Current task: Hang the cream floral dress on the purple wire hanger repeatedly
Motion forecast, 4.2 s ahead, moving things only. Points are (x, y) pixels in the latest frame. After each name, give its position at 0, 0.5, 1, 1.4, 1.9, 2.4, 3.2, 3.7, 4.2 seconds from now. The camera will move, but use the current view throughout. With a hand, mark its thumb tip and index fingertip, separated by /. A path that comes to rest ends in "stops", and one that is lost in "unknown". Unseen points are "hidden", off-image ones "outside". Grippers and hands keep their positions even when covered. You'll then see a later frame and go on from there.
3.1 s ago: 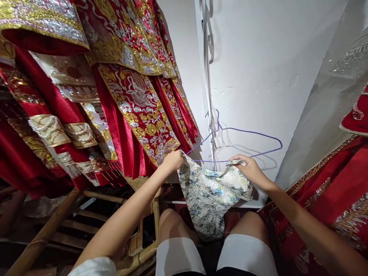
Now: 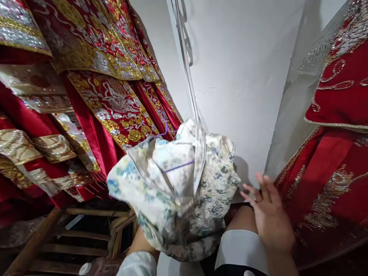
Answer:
cream floral dress: hidden (201, 187) (201, 183) (196, 180) (209, 172) (206, 176) (201, 178) (211, 216) (217, 215)
right hand: (275, 196)/(266, 175) (217, 194)/(207, 195) (205, 203)/(207, 209) (208, 201)/(212, 210) (205, 180)/(209, 187) (200, 154)/(200, 158) (204, 182)/(206, 189) (207, 198)/(207, 205) (208, 182)/(206, 189)

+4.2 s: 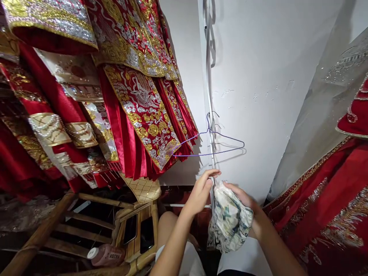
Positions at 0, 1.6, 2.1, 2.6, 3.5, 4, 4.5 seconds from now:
cream floral dress: (230, 217) (209, 191) (212, 189) (214, 187) (176, 220) (207, 184) (210, 184)
purple wire hanger: (209, 143) (218, 145) (215, 142) (212, 138) (168, 195) (222, 147) (212, 145)
left hand: (213, 182)/(222, 176) (188, 149)/(194, 149) unknown
right hand: (221, 183)/(217, 190) (241, 162)/(237, 142) unknown

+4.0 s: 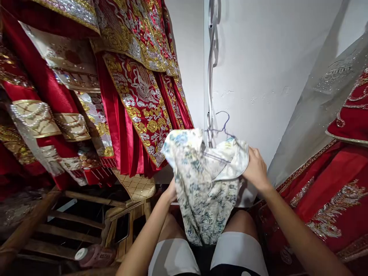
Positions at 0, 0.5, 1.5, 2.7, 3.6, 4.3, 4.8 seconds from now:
cream floral dress: (204, 182) (207, 182) (209, 178) (212, 173) (208, 168) (217, 203) (210, 218)
purple wire hanger: (220, 146) (208, 143) stops
right hand: (237, 161)/(241, 143) (229, 168)/(232, 152) (220, 197)/(220, 199) (215, 139)/(217, 143) (213, 163)/(214, 169) (222, 213)/(226, 223) (215, 188)/(206, 194)

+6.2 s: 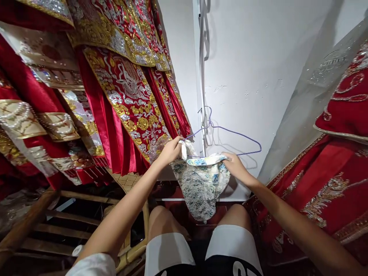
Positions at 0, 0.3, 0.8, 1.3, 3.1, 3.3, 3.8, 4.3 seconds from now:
cream floral dress: (201, 182) (200, 182) (214, 173) (208, 175) (201, 173) (201, 172) (210, 165) (206, 173)
purple wire hanger: (216, 140) (214, 141) (203, 130) (205, 133) (206, 139) stops
left hand: (180, 144)/(185, 141) (181, 143)/(189, 138) (181, 135)/(180, 131) (174, 141)/(174, 145) (201, 195)/(202, 187) (193, 188)/(188, 180) (210, 196)/(212, 201) (203, 172)/(205, 168)
right hand: (223, 161)/(221, 164) (231, 163)/(225, 147) (231, 138)/(227, 143) (248, 148)/(232, 150) (207, 191)/(212, 202) (209, 192)/(211, 205) (206, 170)/(206, 175) (206, 142)/(204, 146)

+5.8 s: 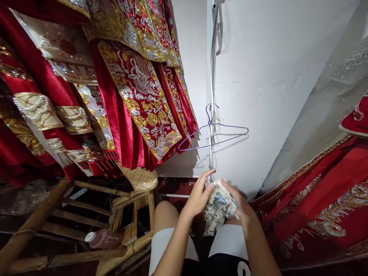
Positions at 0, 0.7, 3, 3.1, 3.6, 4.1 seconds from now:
cream floral dress: (220, 207) (211, 201) (212, 168) (216, 161) (186, 199) (209, 173)
purple wire hanger: (212, 136) (212, 136) (213, 125) (209, 117) (180, 170) (223, 134)
left hand: (214, 184)/(219, 173) (203, 185)/(204, 178) (169, 137)/(177, 140) (174, 137)/(176, 139) (193, 151)/(196, 153) unknown
right hand: (220, 180)/(212, 187) (209, 177)/(205, 177) (266, 128)/(242, 133) (270, 116)/(243, 122) (212, 188)/(201, 165) (238, 152)/(244, 133)

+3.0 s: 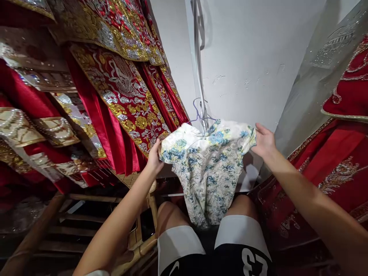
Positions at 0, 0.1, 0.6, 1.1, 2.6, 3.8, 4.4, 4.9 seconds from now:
cream floral dress: (208, 165) (211, 157) (185, 198) (206, 169) (206, 170) (215, 164) (209, 167) (209, 164)
purple wire hanger: (203, 123) (198, 115) (175, 171) (213, 130) (213, 141) stops
left hand: (161, 139)/(171, 140) (166, 138)/(169, 140) (188, 150)/(191, 151) unknown
right hand: (255, 120)/(234, 127) (257, 107)/(233, 116) (209, 184)/(195, 163) (231, 146)/(236, 127) (217, 181)/(223, 192) (206, 132)/(207, 139) (204, 144)/(206, 151) (211, 170)/(211, 175)

